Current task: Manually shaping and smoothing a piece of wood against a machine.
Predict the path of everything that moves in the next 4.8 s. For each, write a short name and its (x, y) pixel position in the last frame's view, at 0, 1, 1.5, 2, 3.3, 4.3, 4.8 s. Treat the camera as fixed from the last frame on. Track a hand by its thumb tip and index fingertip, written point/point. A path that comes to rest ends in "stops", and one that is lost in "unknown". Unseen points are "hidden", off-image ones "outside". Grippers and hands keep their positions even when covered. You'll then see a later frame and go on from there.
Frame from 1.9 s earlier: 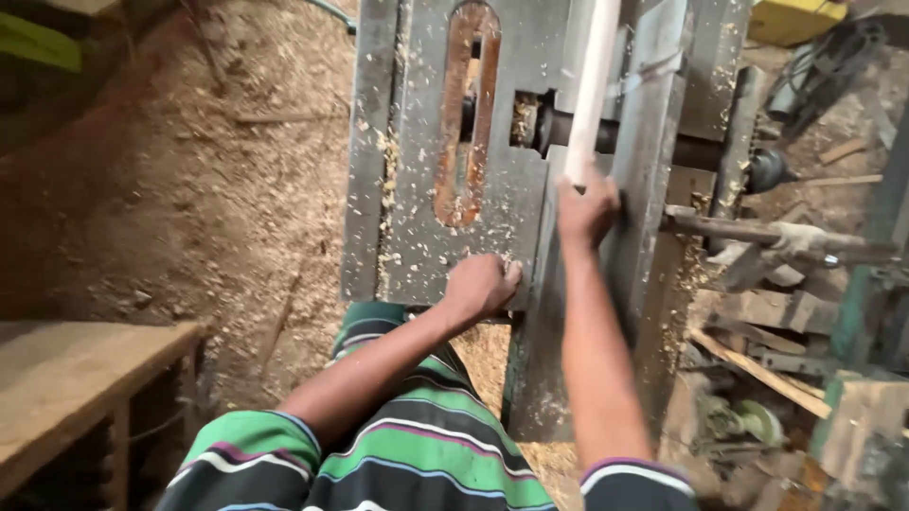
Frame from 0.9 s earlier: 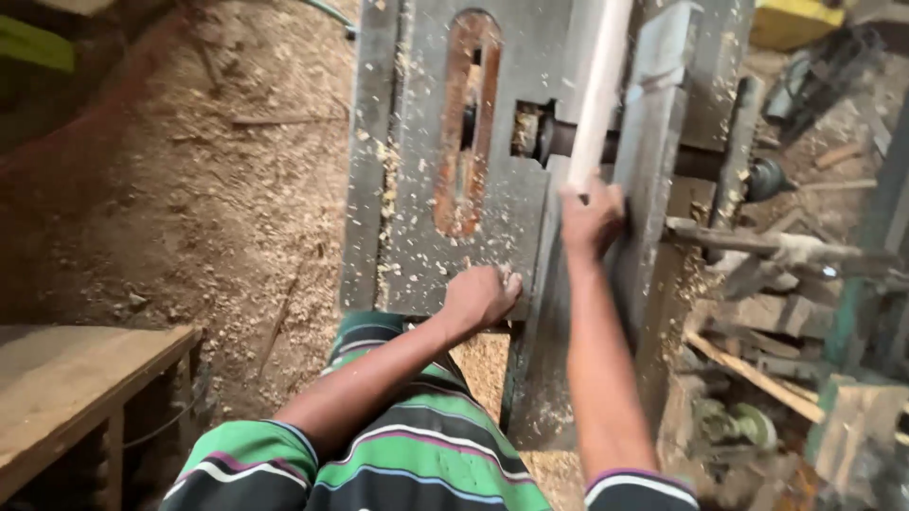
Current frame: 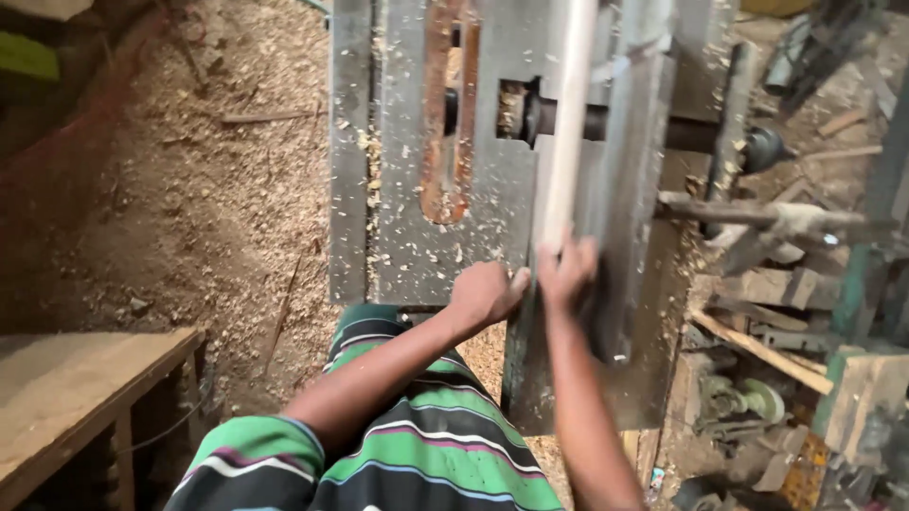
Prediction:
pale smooth wooden handle: (572, 99) (565, 118) (567, 156) (566, 134) (576, 79) (576, 92) (536, 205)
left hand: (529, 277)/(498, 293) (543, 271)/(512, 287) (562, 295)/(530, 307) (536, 291)/(513, 298) (524, 261)/(507, 279) (529, 271)/(496, 295) (542, 344)/(520, 345)
right hand: (548, 245)/(567, 223) (541, 274)/(556, 264) (535, 335)/(552, 324) (530, 313)/(544, 304) (549, 222)/(562, 211) (547, 206)/(565, 202) (521, 384)/(537, 376)

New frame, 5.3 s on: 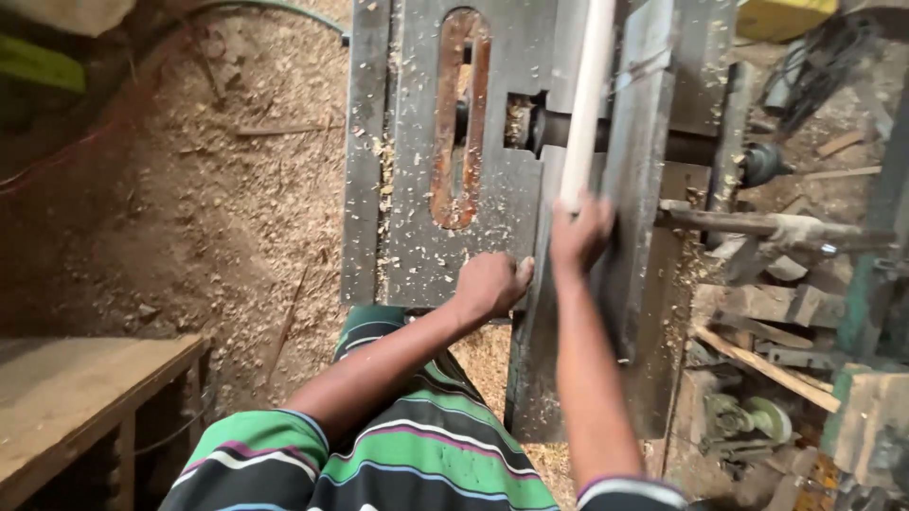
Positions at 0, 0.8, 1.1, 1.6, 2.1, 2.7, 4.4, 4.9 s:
pale smooth wooden handle: (591, 78) (580, 99) (582, 113) (557, 183) (591, 102) (571, 164) hidden (221, 370)
left hand: (533, 259)/(508, 278) (523, 267)/(496, 282) (541, 265)/(510, 280) (553, 316)/(525, 335) (540, 260)/(516, 276) (543, 302)/(514, 307) outside outside
right hand: (559, 202)/(584, 188) (550, 235)/(575, 213) (551, 253)/(570, 247) (533, 361)/(539, 354) (554, 237)/(571, 230) (537, 326)/(550, 306) unknown

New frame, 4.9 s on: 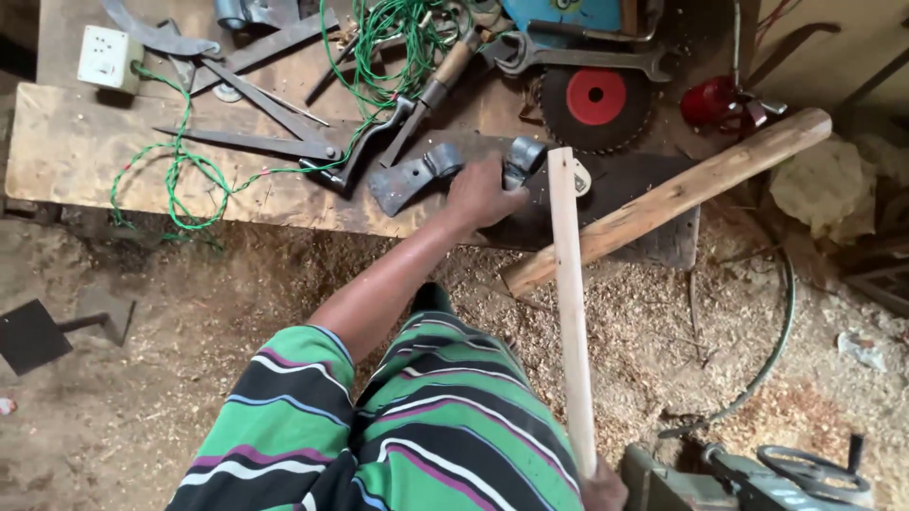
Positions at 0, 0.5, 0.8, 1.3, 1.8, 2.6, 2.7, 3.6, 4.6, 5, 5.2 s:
pale smooth wooden handle: (572, 315) (680, 358) (842, 423) outside outside (669, 283) (627, 259) (237, 35) outside (240, 34) (240, 34)
metal axe head: (518, 163) (636, 290) (775, 492) (872, 466) (827, 423) (619, 407) (593, 394) (305, 124) (182, 55) (241, 81) hidden
rough brown wooden stick: (670, 199) (670, 199) (670, 199) (670, 199) (670, 199) (670, 199) (670, 199) (670, 199) (665, 204) (654, 279) (697, 394)
left hand: (521, 195)/(499, 178) (597, 293)/(612, 267) (742, 454)/(729, 448) (829, 420)/(826, 408) (794, 370)/(777, 364) (592, 356)/(601, 336) (578, 336)/(579, 316) (313, 146)/(310, 143) (295, 78)/(282, 55) (587, 303)/(583, 288) (695, 436)/(684, 392)

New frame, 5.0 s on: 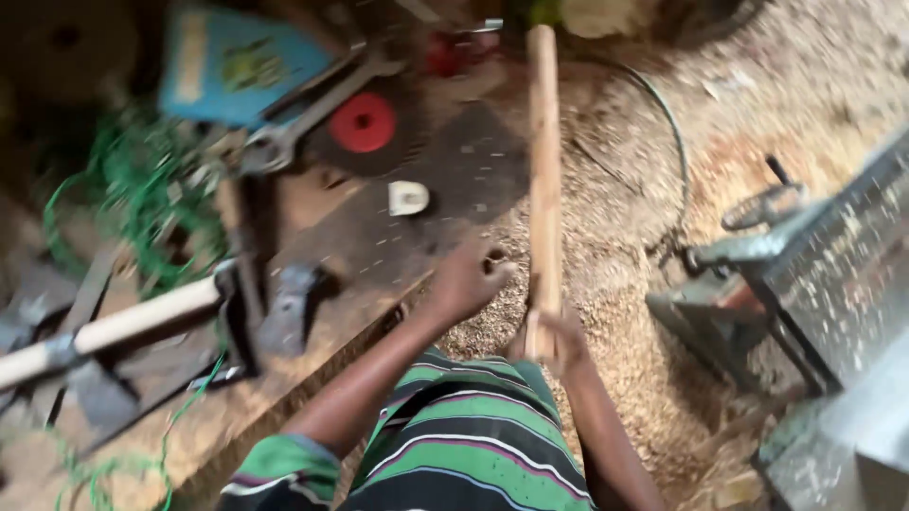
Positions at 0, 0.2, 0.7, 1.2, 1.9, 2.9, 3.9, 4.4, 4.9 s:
rough brown wooden stick: (544, 196) (657, 251) (799, 435) (805, 439) (813, 445) (869, 453) (904, 430) (908, 419) outside
left hand: (511, 269)/(500, 258) (665, 283)/(634, 256) (795, 424)/(767, 419) (784, 457)/(775, 453) (754, 418)/(755, 411) (854, 459)/(814, 450) (838, 421)/(863, 375) (848, 428)/(889, 395) (868, 405)/(881, 366)
right hand: (541, 314)/(538, 302) (612, 406)/(617, 390) outside unknown

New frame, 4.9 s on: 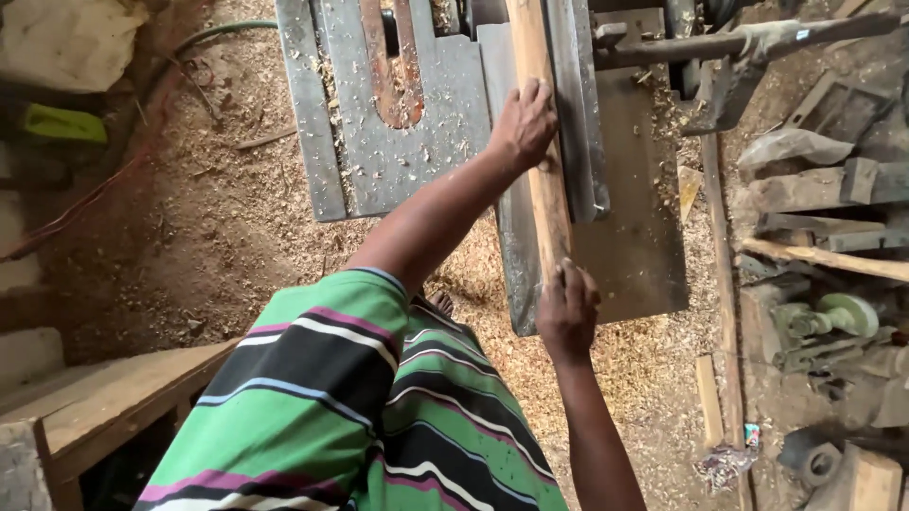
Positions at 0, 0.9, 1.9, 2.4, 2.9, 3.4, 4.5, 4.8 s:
rough brown wooden stick: (541, 135) outside outside (484, 216) (518, 210) (532, 130) outside outside
left hand: (553, 169)/(528, 121) outside (270, 94)/(259, 69) (468, 203)/(446, 155) (524, 176)/(515, 161) (537, 115)/(536, 85) (340, 26)/outside (145, 195)/(122, 186)
right hand: (550, 283)/(558, 265) (509, 14)/outside (475, 52)/(448, 41) (519, 356)/(521, 339) (521, 346)/(534, 326) (545, 280)/(546, 262) outside outside

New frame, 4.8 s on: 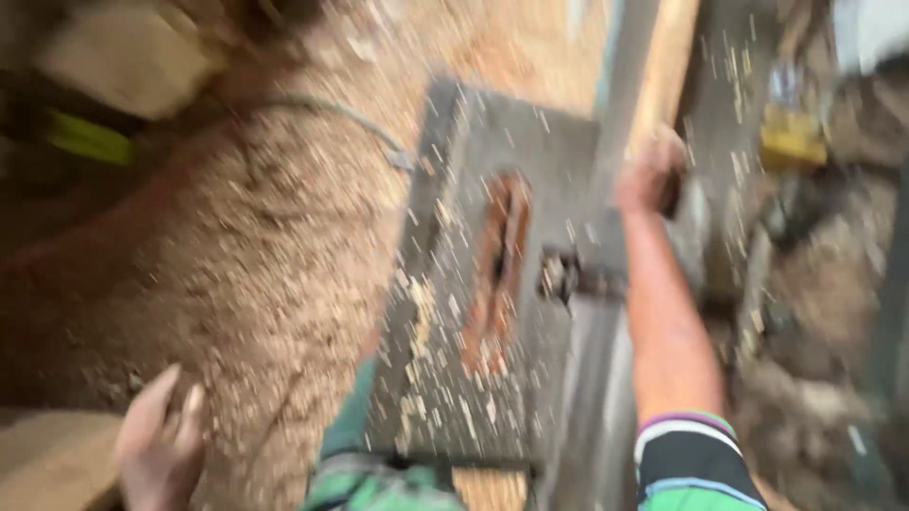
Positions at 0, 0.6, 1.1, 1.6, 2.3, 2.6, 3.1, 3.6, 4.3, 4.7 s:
rough brown wooden stick: (670, 50) (561, 238) (522, 457) (594, 477) (612, 433) (613, 426) (599, 447) (610, 425) (622, 367) (637, 298)
left hand: (199, 389)/(177, 371) (436, 344)/(431, 318) outside/(528, 497) outside/(602, 449) (605, 457)/(602, 430) (618, 437)/(607, 416) (598, 487)/(591, 439) (612, 477)/(603, 431) (611, 384)/(609, 353) (623, 326)/(622, 298)
right hand: (635, 157)/(654, 135) (561, 355)/(537, 323) outside outside outside outside outside outside outside/(599, 505) (603, 454)/(615, 429)

